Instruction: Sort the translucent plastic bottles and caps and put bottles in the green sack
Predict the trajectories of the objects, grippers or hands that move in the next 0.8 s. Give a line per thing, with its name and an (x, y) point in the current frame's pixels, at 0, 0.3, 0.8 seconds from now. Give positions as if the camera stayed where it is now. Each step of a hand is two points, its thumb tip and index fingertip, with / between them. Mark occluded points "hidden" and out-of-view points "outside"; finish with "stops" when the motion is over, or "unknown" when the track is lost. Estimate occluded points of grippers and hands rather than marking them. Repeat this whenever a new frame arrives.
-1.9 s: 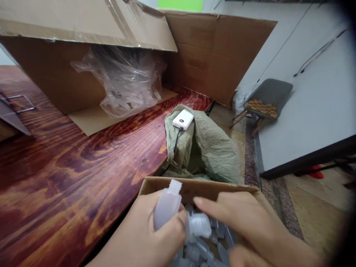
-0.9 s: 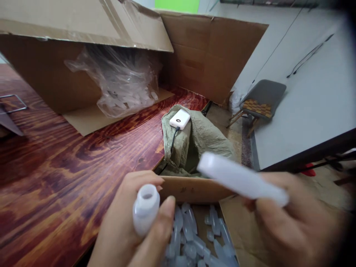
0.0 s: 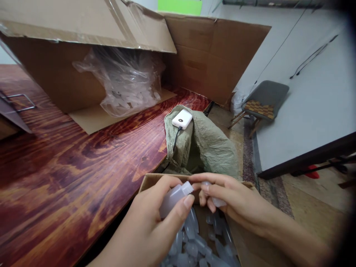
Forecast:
translucent plastic bottle: (174, 200) (183, 214) (185, 218)
translucent bottle cap: (206, 187) (206, 203) (201, 213)
left hand: (193, 197)/(192, 197) (205, 216)/(201, 220) (191, 190)/(183, 219)
right hand: (197, 186)/(190, 184) (192, 205)/(195, 201) (205, 223)/(193, 207)

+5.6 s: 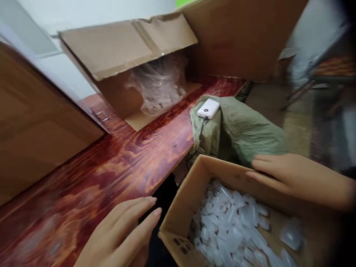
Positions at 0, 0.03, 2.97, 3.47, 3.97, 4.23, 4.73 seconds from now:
open cardboard box of bottles and caps: (243, 224) (243, 224) (252, 184) stops
left hand: (145, 236)/(164, 216) (156, 236)/(175, 219) unknown

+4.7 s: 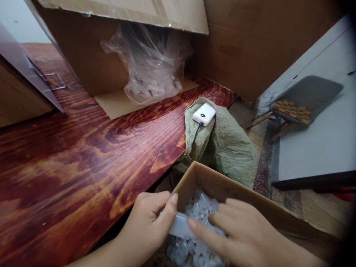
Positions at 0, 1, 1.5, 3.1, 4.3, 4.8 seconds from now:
translucent plastic bottle: hidden hidden hidden hidden (207, 231) (207, 239)
translucent plastic bottle: hidden hidden hidden hidden (201, 249) (205, 259)
left hand: (176, 195)/(163, 222) (192, 238)/(184, 252) (205, 265)/(209, 261) (221, 240)/(219, 231) (205, 252)/(206, 253) (199, 260)/(207, 254)

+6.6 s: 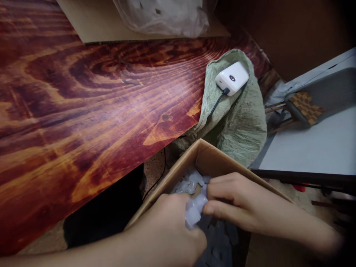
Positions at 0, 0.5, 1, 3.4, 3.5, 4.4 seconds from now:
translucent plastic bottle: (196, 203) (204, 208) hidden hidden hidden hidden
translucent plastic bottle: (191, 217) (197, 225) (194, 227) (194, 222) (196, 220) (341, 167)
translucent bottle cap: (205, 192) (218, 208) hidden hidden hidden hidden
left hand: (200, 234)/(204, 233) (196, 231)/(200, 224) (189, 234)/(195, 231) (194, 213)/(194, 197) (193, 216)/(195, 196) (179, 238)/(195, 211)
right hand: (205, 216)/(209, 214) (215, 217)/(218, 214) unknown

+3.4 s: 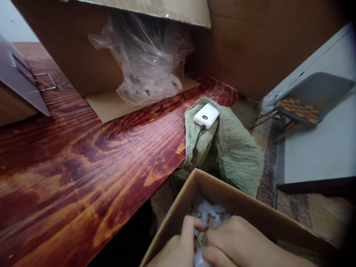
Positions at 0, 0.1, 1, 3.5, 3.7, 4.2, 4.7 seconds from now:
translucent plastic bottle: (199, 259) (201, 256) (285, 180) hidden hidden hidden hidden
translucent plastic bottle: hidden hidden hidden hidden (233, 235) (209, 253) (204, 252)
translucent bottle cap: hidden hidden hidden (213, 202) (233, 193) (220, 223) hidden
left hand: (200, 250)/(200, 231) (200, 253)/(200, 230) outside/(203, 249) unknown
right hand: (206, 254)/(212, 264) (205, 249)/(214, 261) (287, 172)/(281, 189) (217, 209)/(206, 198) (237, 202)/(226, 191) (224, 235)/(212, 230) outside/(204, 222)

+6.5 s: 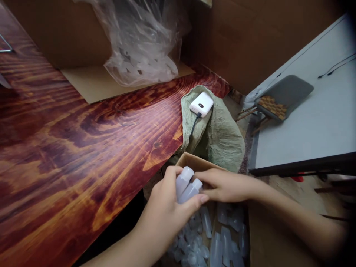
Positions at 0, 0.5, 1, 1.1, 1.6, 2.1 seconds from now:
translucent plastic bottle: (182, 182) (177, 178) stops
translucent bottle cap: hidden (200, 170) (202, 183) (204, 185) (206, 191) (206, 193)
left hand: (203, 194)/(187, 176) (203, 184)/(183, 173) (194, 169)/(185, 177) (194, 168)/(186, 179) (198, 174)/(185, 183) (198, 174)/(186, 182)

